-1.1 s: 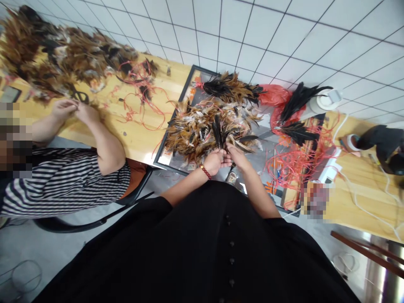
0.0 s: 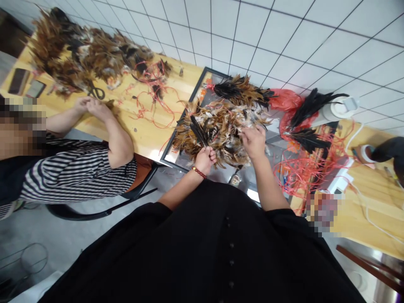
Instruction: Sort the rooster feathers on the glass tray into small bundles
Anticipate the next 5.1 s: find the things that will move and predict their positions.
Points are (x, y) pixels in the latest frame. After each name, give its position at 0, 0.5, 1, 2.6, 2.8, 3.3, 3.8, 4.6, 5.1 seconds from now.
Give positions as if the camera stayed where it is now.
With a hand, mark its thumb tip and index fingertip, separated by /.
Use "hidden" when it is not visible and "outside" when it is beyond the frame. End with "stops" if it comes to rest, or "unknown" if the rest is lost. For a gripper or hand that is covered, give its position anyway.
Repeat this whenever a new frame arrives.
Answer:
bunch of dark rooster feathers: (200, 134) (220, 123) (218, 129) (226, 135) (229, 136) (207, 125) (231, 138) (219, 179) (238, 176)
left hand: (211, 146)/(211, 150) (227, 140)/(225, 146) (224, 140)/(220, 146) (233, 152)/(229, 156) (234, 154)/(230, 158) (221, 142)/(219, 149) (233, 157)/(228, 160) (234, 176)/(225, 175) (243, 152)/(240, 160)
right hand: (240, 133)/(237, 132) (242, 140)/(236, 144) (223, 156)/(224, 156) (237, 158)/(227, 152) (243, 155)/(234, 145) (250, 145)/(246, 143) (238, 158)/(232, 158) (232, 170)/(227, 168) (235, 164)/(234, 168)

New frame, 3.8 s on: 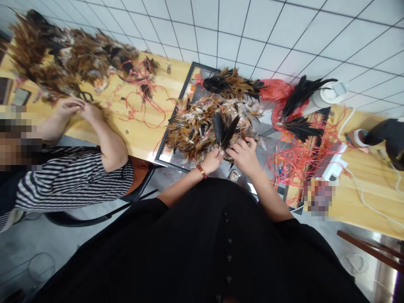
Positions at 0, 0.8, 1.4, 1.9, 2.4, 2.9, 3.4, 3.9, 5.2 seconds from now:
bunch of dark rooster feathers: (223, 132) (214, 174) (232, 170) (220, 165) (221, 171) (223, 171) (226, 172) (226, 168) (229, 167)
left hand: (226, 151)/(221, 155) (228, 170)/(219, 170) (235, 145)/(233, 154) (239, 160)/(230, 165) (239, 156)/(232, 163) unknown
right hand: (231, 152)/(226, 152) (227, 165)/(221, 163) (228, 158)/(228, 163) (235, 160)/(229, 151) (271, 156)/(271, 156) (252, 162)/(254, 161) (251, 161)/(248, 164) (244, 161)/(243, 164) (232, 154)/(227, 151)

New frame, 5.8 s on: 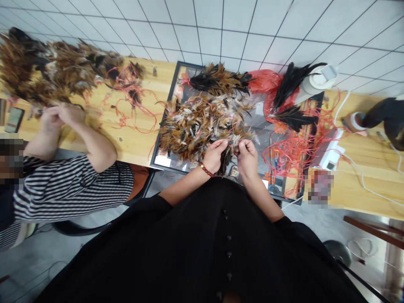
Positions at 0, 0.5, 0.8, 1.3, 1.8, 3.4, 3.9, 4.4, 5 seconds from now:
left hand: (230, 139)/(229, 141) (231, 141)/(228, 144) (229, 139)/(225, 142) (232, 156)/(230, 157) (228, 174)/(224, 173) (221, 156)/(221, 156) (222, 149)/(219, 143) (223, 165)/(220, 161) (233, 147)/(231, 148)
right hand: (240, 142)/(240, 147) (244, 138)/(244, 146) (230, 149)/(233, 144) (235, 155)/(235, 158) (230, 181)/(225, 184) (237, 166)/(237, 158) (239, 153)/(236, 154) (226, 163)/(234, 158) (227, 166)/(229, 162)

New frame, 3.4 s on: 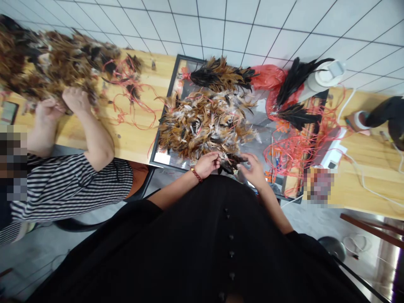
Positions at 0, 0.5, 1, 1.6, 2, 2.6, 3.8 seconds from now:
bunch of dark rooster feathers: (231, 162) (229, 156) (228, 157) (228, 160) (225, 162) (217, 170) (205, 155)
left hand: (221, 155)/(222, 155) (223, 148)/(220, 141) (223, 163)/(221, 159) (234, 145)/(232, 147) (234, 165)/(223, 165) (235, 163)/(229, 168) unknown
right hand: (237, 164)/(238, 156) (240, 151)/(237, 153) (226, 161)/(234, 157) (228, 164)/(229, 161) (248, 141)/(243, 131) (235, 147)/(223, 139) (230, 152)/(231, 157)

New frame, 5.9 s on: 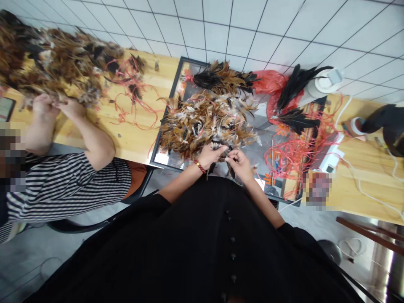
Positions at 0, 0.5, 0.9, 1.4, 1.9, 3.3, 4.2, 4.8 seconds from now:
bunch of dark rooster feathers: (211, 161) (199, 148) (204, 160) (200, 153) (198, 156) (196, 162) (202, 170) (205, 168)
left hand: (229, 145)/(224, 149) (197, 123)/(197, 135) (216, 136)/(213, 142) (205, 128)/(206, 134) (200, 132)/(202, 137) (224, 155)/(218, 158) (223, 165)/(218, 169) (226, 153)/(219, 160)
right hand: (226, 158)/(228, 155) (233, 150)/(233, 149) (233, 148)/(236, 151) (239, 152)/(238, 148) (227, 139)/(226, 142) (223, 147)/(215, 129) (224, 164)/(217, 163) (242, 160)/(242, 151)

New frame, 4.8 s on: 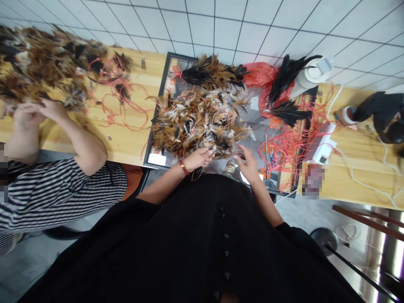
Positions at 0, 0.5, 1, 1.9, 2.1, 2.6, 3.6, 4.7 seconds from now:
bunch of dark rooster feathers: (199, 167) (200, 165) (206, 162) (209, 164) (211, 164) (209, 161) (215, 159) (215, 157)
left hand: (218, 150)/(213, 157) (215, 148)/(210, 153) (221, 150)/(217, 156) (221, 150)/(218, 156) (217, 145)/(217, 150) (220, 144)/(221, 152) (226, 148)/(222, 147) (223, 152)/(221, 153)
right hand: (236, 156)/(236, 147) (261, 161)/(259, 162) (229, 152)/(228, 154) (222, 149)/(224, 153) (223, 152)/(223, 156) (226, 144)/(223, 146) (226, 146)/(226, 149) (226, 149)/(228, 151)

